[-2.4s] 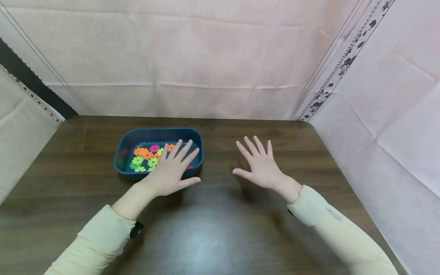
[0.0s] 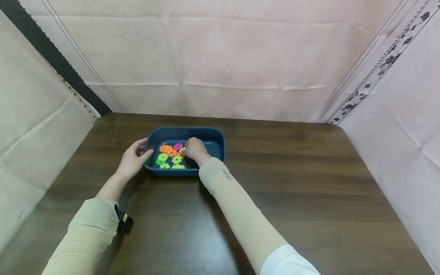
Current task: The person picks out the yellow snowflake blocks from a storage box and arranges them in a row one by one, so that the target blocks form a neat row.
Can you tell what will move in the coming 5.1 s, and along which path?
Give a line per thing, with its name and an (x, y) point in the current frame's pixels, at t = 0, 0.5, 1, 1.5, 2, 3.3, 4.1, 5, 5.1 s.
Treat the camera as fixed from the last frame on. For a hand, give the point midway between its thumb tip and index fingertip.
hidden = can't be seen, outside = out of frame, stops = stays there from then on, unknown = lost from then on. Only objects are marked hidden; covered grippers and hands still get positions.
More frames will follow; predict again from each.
yellow snowflake block: (183, 152) (185, 151) (184, 148) (183, 143) (200, 129) (246, 155) stops
right hand: (182, 151) (185, 150) (184, 146) (183, 139) (201, 125) (247, 152) (219, 127) (172, 150) (172, 152)

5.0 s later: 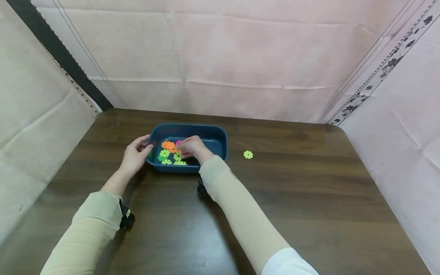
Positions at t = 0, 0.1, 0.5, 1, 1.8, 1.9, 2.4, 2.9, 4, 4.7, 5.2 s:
yellow snowflake block: (178, 157) (178, 157) (177, 156) (179, 155) (179, 148) (180, 146) (189, 136) (218, 126) (261, 153) stops
right hand: (175, 147) (175, 149) (176, 156) (180, 152) (179, 145) (179, 143) (189, 132) (217, 123) (261, 150) (250, 139) (202, 126)

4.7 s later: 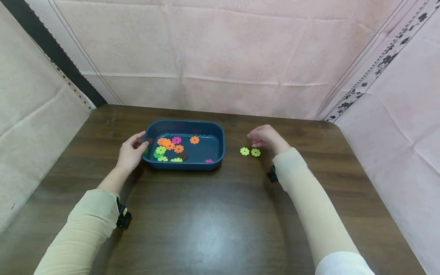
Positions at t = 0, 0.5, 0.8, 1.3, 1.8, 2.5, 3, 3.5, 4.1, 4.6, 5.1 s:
yellow snowflake block: (162, 159) (162, 159) (162, 159) (162, 159) (161, 159) (161, 160) (161, 158) (165, 154) (176, 142) (199, 134) (230, 131)
right hand: (247, 136) (198, 123) (174, 136) (160, 155) (163, 152) (161, 154) (162, 156) (163, 150) (174, 139) (198, 131) (230, 129)

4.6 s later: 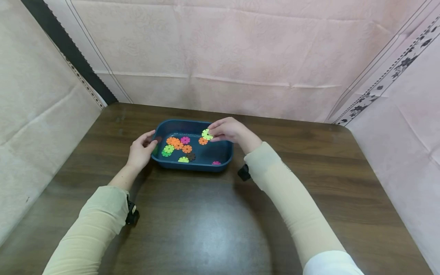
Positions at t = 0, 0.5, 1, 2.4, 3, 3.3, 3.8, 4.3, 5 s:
yellow snowflake block: (208, 134) (238, 132) (268, 141) (274, 155) stops
right hand: (206, 131) (238, 130) (267, 138) (273, 150) (223, 128) (193, 138) (179, 155) (184, 157) (182, 150)

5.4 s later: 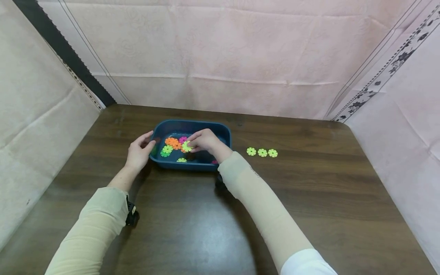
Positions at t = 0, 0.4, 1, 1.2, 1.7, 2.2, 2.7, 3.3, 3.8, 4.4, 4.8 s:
yellow snowflake block: (187, 146) (201, 137) (228, 128) (241, 128) (273, 133) (284, 146) (282, 152) stops
right hand: (185, 143) (199, 133) (228, 126) (242, 125) (272, 131) (283, 144) (282, 149) (274, 140) (225, 119) (176, 133) (167, 142)

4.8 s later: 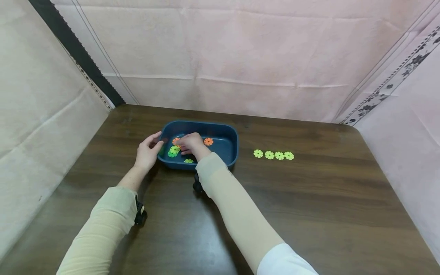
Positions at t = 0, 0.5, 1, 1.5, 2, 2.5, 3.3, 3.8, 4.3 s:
yellow snowflake block: (175, 150) (173, 152) (175, 154) (174, 154) (177, 151) (181, 142) (230, 127) (260, 131) (288, 140)
right hand: (174, 142) (172, 151) (176, 147) (175, 149) (176, 147) (179, 140) (229, 124) (260, 128) (288, 136)

